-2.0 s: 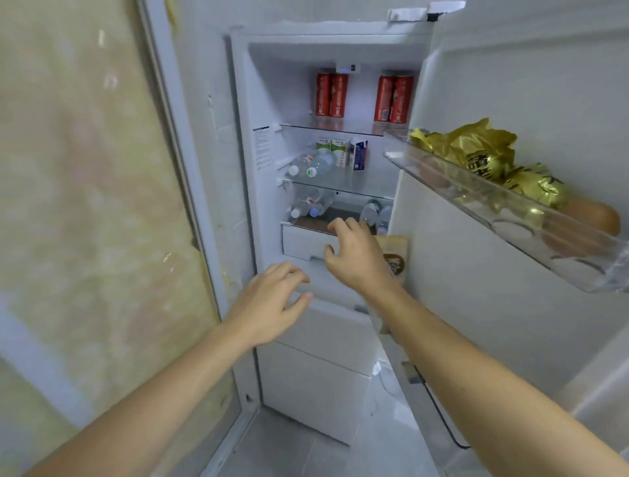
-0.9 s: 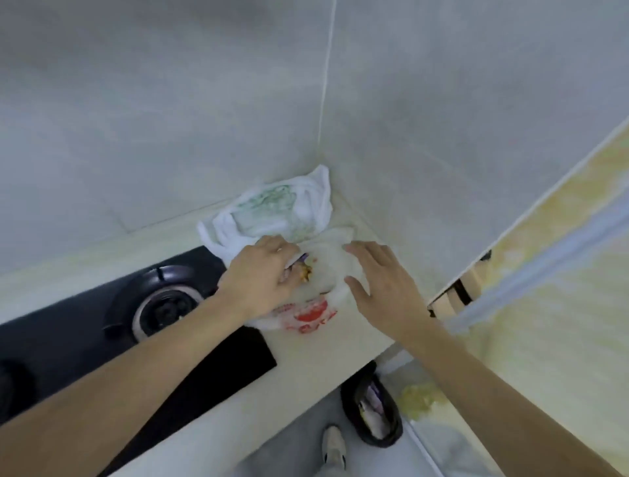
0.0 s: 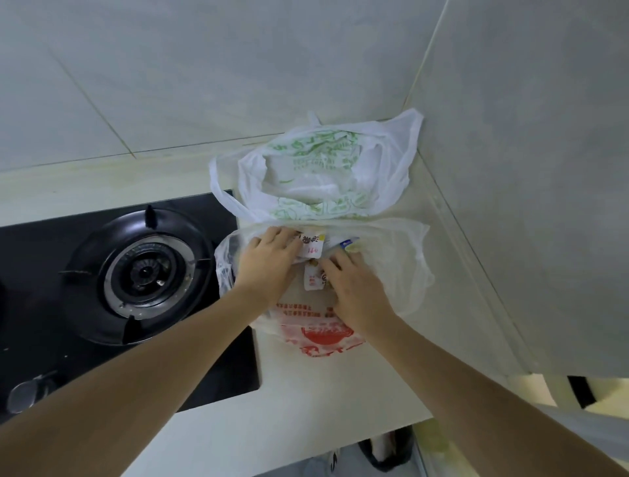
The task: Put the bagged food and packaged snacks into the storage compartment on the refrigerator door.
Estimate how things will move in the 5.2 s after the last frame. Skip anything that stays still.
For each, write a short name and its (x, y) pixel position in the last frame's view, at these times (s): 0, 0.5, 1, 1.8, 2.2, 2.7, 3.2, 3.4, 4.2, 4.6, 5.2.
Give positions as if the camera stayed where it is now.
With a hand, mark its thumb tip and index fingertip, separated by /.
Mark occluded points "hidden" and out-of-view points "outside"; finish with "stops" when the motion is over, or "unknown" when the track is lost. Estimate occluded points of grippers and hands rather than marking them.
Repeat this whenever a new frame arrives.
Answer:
yellow and white snack packet: (316, 275) (342, 276) outside hidden hidden hidden hidden hidden hidden hidden hidden
left hand: (292, 271)/(294, 251) (303, 260)/(304, 254) (391, 217)/(372, 243) unknown
right hand: (340, 301)/(326, 270) (341, 289)/(336, 276) (500, 327)/(569, 290) unknown

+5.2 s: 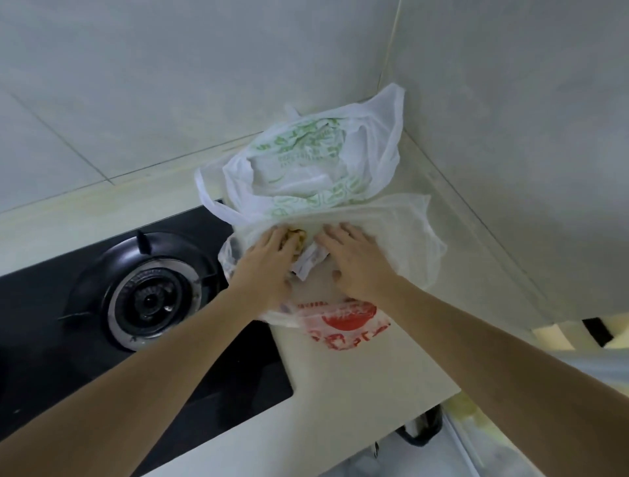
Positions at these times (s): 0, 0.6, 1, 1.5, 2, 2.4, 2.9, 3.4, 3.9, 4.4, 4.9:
gold and white chestnut packet: (294, 240) (295, 257) (285, 246) (362, 168) hidden hidden hidden hidden hidden hidden hidden
white stick sachet: (310, 260) (324, 274) (349, 236) (612, 45) hidden hidden hidden hidden hidden hidden hidden
left hand: (287, 284)/(297, 235) (285, 267)/(285, 262) (297, 234)/(296, 227) (387, 136)/(391, 125) unknown
right hand: (339, 272)/(320, 236) (350, 273)/(334, 259) (342, 250)/(347, 243) (442, 161)/(451, 148) unknown

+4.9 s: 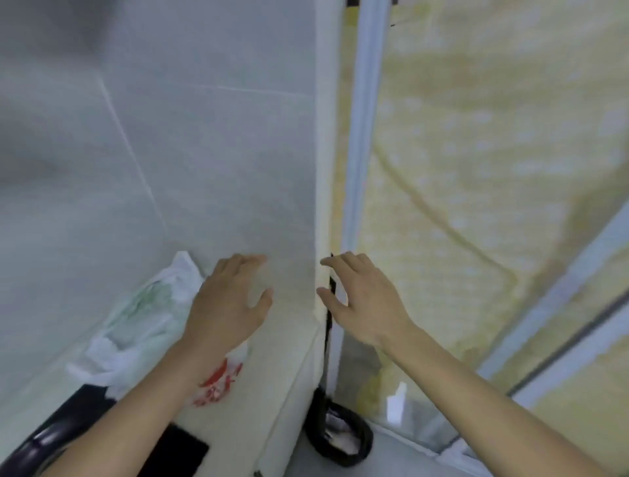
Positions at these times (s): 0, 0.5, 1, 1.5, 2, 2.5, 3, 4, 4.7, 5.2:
white stick sachet: hidden hidden (200, 340) (200, 340) (200, 340) (200, 340) (198, 340) (194, 318) (292, 216) outside
small blue and gold packet: (175, 398) (175, 398) (175, 398) (178, 397) (188, 384) (192, 378) hidden hidden (262, 221) outside
left hand: (271, 287)/(266, 256) (175, 371)/(179, 359) (175, 397)/(165, 399) (187, 392)/(173, 387) (190, 400)/(177, 391) (196, 380)/(182, 360) (190, 380)/(181, 374) (178, 355)/(173, 358) (262, 216)/(262, 214) outside
right hand: (320, 286)/(324, 262) (215, 343)/(210, 337) (238, 373)/(223, 352) (223, 366)/(208, 360) (216, 355)/(211, 354) (223, 361)/(206, 333) (225, 354)/(212, 354) (196, 338)/(206, 334) (290, 218)/(299, 217) outside

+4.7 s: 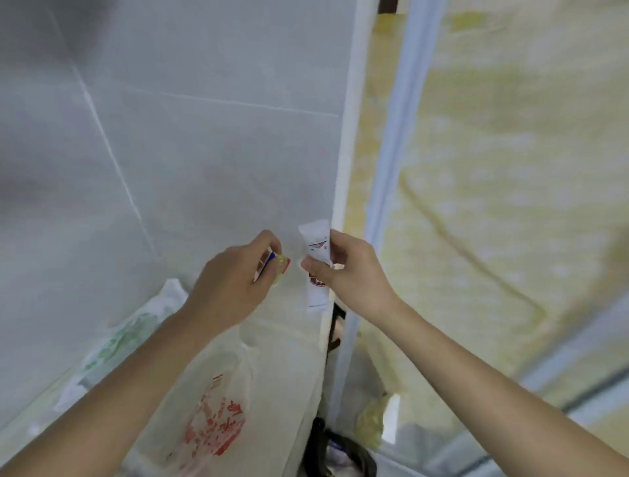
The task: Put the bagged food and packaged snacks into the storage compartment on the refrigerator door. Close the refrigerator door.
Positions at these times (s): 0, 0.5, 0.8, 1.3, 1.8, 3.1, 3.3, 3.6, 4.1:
white stick sachet: (316, 266) outside hidden hidden hidden hidden hidden hidden hidden
small blue and gold packet: (273, 264) outside hidden hidden hidden hidden hidden hidden hidden
left hand: (276, 259)/(276, 257) outside unknown
right hand: (307, 260)/(317, 259) outside unknown

